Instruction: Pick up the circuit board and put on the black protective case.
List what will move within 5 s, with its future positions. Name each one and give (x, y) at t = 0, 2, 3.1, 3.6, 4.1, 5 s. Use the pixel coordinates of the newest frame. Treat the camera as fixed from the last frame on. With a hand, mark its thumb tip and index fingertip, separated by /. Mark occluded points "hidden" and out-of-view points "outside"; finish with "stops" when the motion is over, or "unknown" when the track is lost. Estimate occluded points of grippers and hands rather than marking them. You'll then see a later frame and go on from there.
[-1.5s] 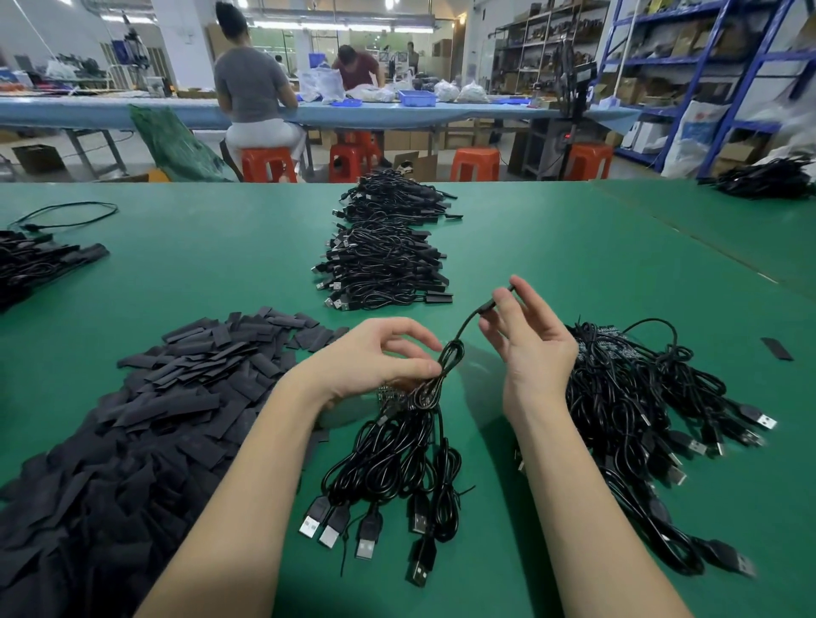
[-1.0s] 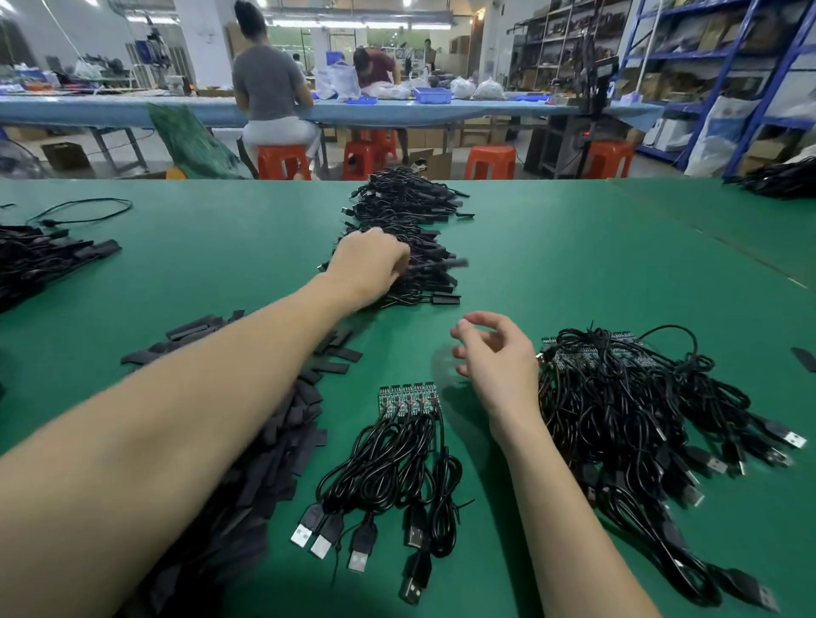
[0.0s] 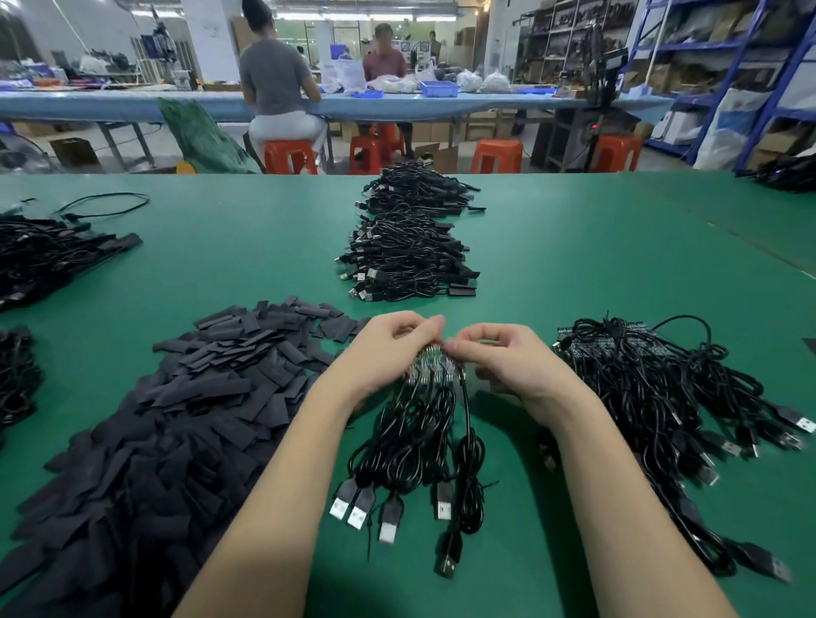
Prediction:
black USB cable with circuit board: (468, 465) hidden hidden (462, 424) stops
black protective sleeve: hidden hidden (473, 296) (496, 307) (497, 305) (487, 322)
right hand: (438, 342)/(452, 350) (318, 326)/(318, 331) (463, 301)/(468, 286) (488, 309)/(490, 294) (489, 314)/(491, 297) (482, 335)/(480, 312)

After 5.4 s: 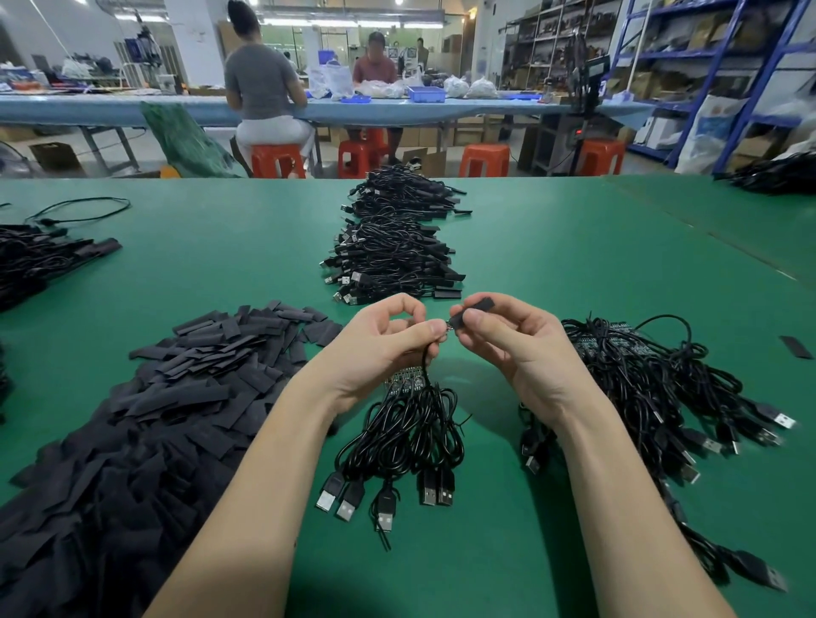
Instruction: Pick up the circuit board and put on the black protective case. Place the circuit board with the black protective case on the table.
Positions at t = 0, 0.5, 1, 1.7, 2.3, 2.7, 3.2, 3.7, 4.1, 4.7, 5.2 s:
black USB cable with circuit board: (444, 424) (439, 374) (433, 365) (425, 384) (431, 382) (427, 375) (430, 373) (432, 376) (434, 374) (438, 338) (410, 260)
black protective sleeve: (471, 313) (505, 275) (507, 270) (494, 285) (490, 287) (483, 290) (478, 282) (476, 285) (474, 280) (508, 254) (452, 284)
left hand: (447, 330)/(426, 325) (456, 305)/(447, 284) (458, 301)/(456, 285) (457, 312)/(461, 307) (460, 313)/(458, 303) (456, 313)/(454, 303) (459, 311)/(455, 299) (457, 312)/(452, 301) (454, 310)/(451, 301) (459, 318)/(447, 290) (403, 270)/(400, 264)
right hand: (468, 321)/(464, 305) (497, 273)/(497, 271) (497, 273)/(499, 264) (490, 284)/(481, 281) (482, 286)/(473, 284) (477, 294)/(467, 290) (478, 277)/(480, 258) (480, 283)/(483, 261) (470, 280)/(479, 255) (524, 270)/(538, 259) (468, 317)/(464, 315)

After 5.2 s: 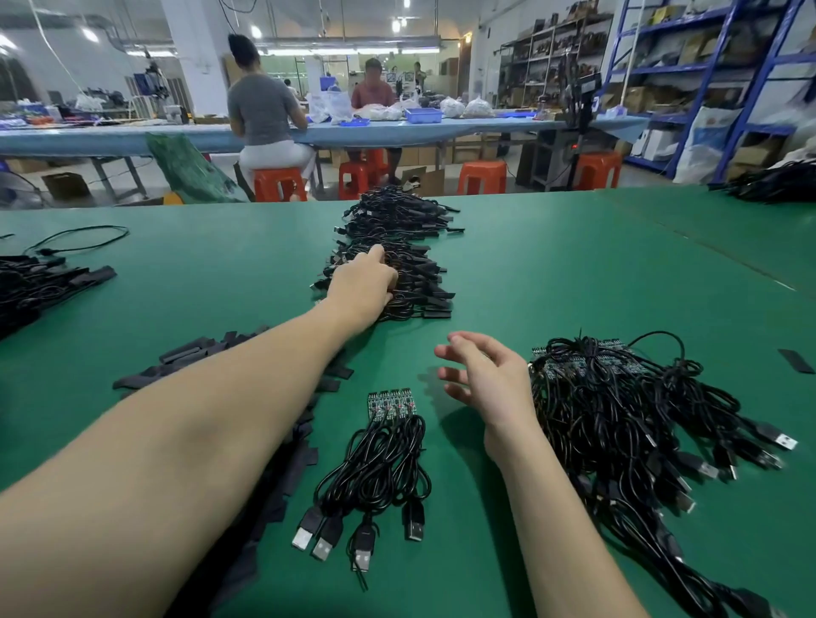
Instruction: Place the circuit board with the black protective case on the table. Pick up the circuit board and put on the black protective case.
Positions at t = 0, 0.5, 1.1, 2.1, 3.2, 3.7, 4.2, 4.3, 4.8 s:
black USB cable with circuit board: (398, 280) (397, 289) (395, 317) stops
black USB cable with circuit board: (409, 465) (409, 465) (411, 462) (430, 446) (426, 411) (421, 420) (416, 430) (419, 394) (391, 379)
bunch of USB cables with joined circuit boards: (357, 470) (357, 470) (359, 468) (360, 448) (354, 481) stops
black protective sleeve: hidden hidden hidden hidden hidden hidden (295, 357) (335, 296) (450, 356)
left hand: (390, 291)/(387, 285) (385, 283)/(393, 282) (394, 336)/(389, 339) (417, 366)/(423, 360) (435, 356)/(433, 347) unknown
right hand: (453, 339)/(448, 337) (446, 343)/(440, 345) (391, 411)/(417, 401) (415, 368)/(419, 369) (449, 305)/(452, 306) (302, 396)/(305, 368) (311, 344)/(306, 342) (342, 313)/(337, 293) (435, 358)/(444, 347)

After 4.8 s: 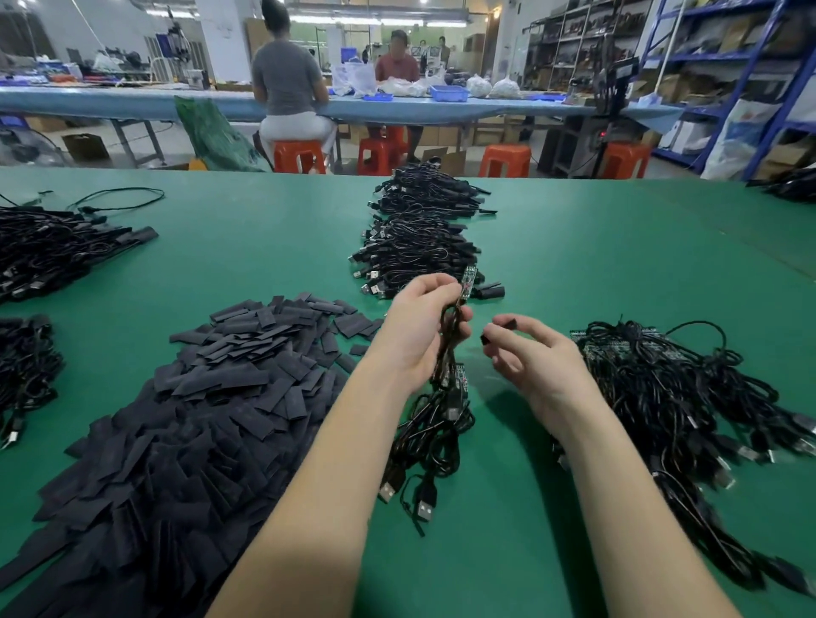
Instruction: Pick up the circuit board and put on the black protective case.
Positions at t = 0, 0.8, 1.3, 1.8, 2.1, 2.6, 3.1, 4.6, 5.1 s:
black USB cable with circuit board: (449, 347) (414, 364) (410, 368) (406, 368) (405, 368) (408, 369) (424, 371) (440, 374) (441, 371)
black protective sleeve: (497, 331) (518, 306) (515, 310) (512, 329) (507, 334) (505, 327) (515, 318) stops
left hand: (457, 291)/(455, 287) (459, 324)/(462, 320) (464, 331)/(468, 327) (462, 343)/(457, 325) (460, 343)/(453, 327) (469, 343)/(459, 327) (482, 338)/(478, 329) stops
right hand: (483, 332)/(492, 322) (512, 311)/(512, 299) (505, 316)/(508, 304) (509, 337)/(504, 322) (504, 345)/(497, 326) (498, 339)/(496, 319) (513, 319)/(506, 319) (503, 317)/(499, 320) (512, 315)/(503, 318)

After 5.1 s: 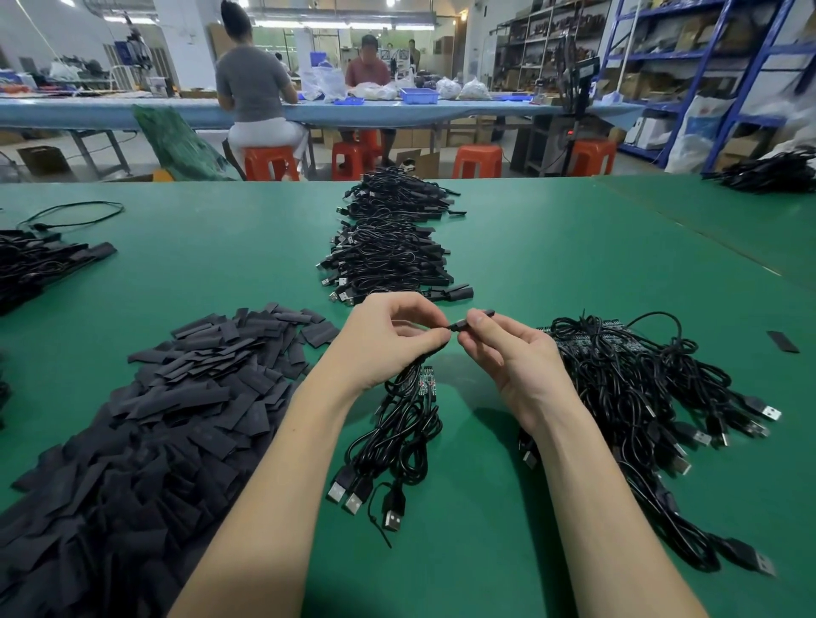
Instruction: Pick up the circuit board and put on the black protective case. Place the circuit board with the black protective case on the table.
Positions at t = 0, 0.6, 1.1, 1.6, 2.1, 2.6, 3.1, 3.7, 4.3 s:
black USB cable with circuit board: (408, 376) (414, 378) (418, 378) (417, 381) (423, 338) (404, 271) (408, 275) hidden hidden
black USB cable with circuit board: (412, 443) (412, 443) (412, 443) (412, 443) (412, 443) (412, 443) (412, 443) (411, 447) (433, 423)
bunch of USB cables with joined circuit boards: (384, 438) (384, 438) (384, 438) (384, 438) (384, 438) (384, 438) (384, 438) (383, 439) (402, 415)
black protective sleeve: (474, 320) (473, 313) (477, 312) (472, 316) (475, 281) hidden hidden hidden hidden
left hand: (448, 335)/(447, 329) (459, 332)/(455, 326) (462, 332)/(460, 324) (459, 333)/(457, 326) (442, 323)/(436, 309) (395, 276)/(403, 258) (405, 293)/(400, 286) (422, 308)/(418, 316) (444, 338)/(451, 332)
right hand: (474, 316)/(466, 319) (471, 307)/(476, 289) (472, 307)/(478, 291) (470, 311)/(476, 298) (500, 298)/(509, 295) (456, 326)/(450, 330) (452, 329)/(446, 336) (416, 366)/(427, 365) (445, 339)/(438, 336)

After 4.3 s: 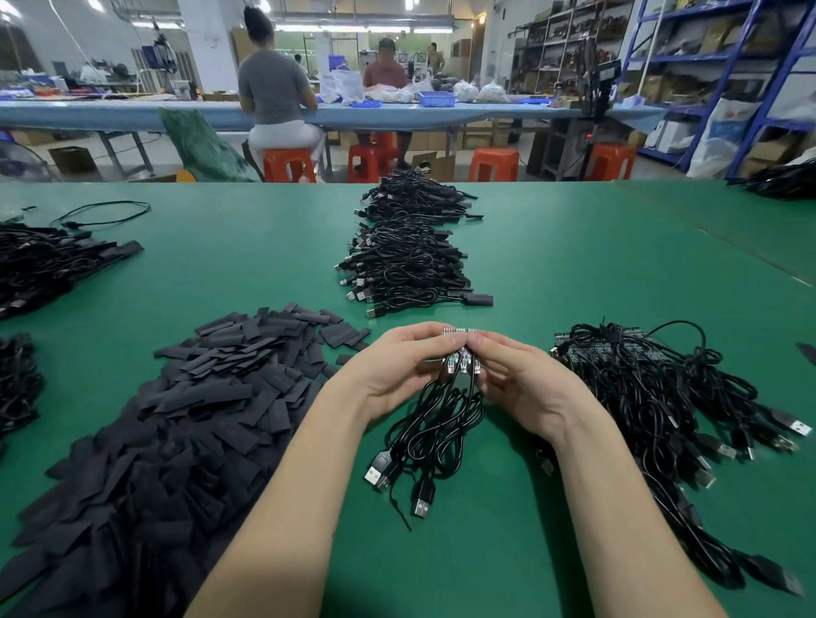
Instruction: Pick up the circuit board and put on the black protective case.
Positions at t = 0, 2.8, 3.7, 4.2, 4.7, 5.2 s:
black USB cable with circuit board: (450, 427) (450, 385) (438, 398) (436, 403) (438, 406) (435, 414)
bunch of USB cables with joined circuit boards: (420, 418) (411, 433) stops
black protective sleeve: hidden (389, 243) (501, 307) (513, 301) (503, 304) (487, 329)
left hand: (462, 343)/(468, 336) (437, 328)/(440, 320) (456, 332)/(454, 325) (463, 338)/(461, 331) (466, 344)/(464, 335) (459, 356)/(462, 347)
right hand: (463, 343)/(455, 340) (372, 245)/(376, 245) (498, 312)/(499, 298) (512, 306)/(513, 291) (502, 309)/(505, 293) (495, 329)/(485, 313)

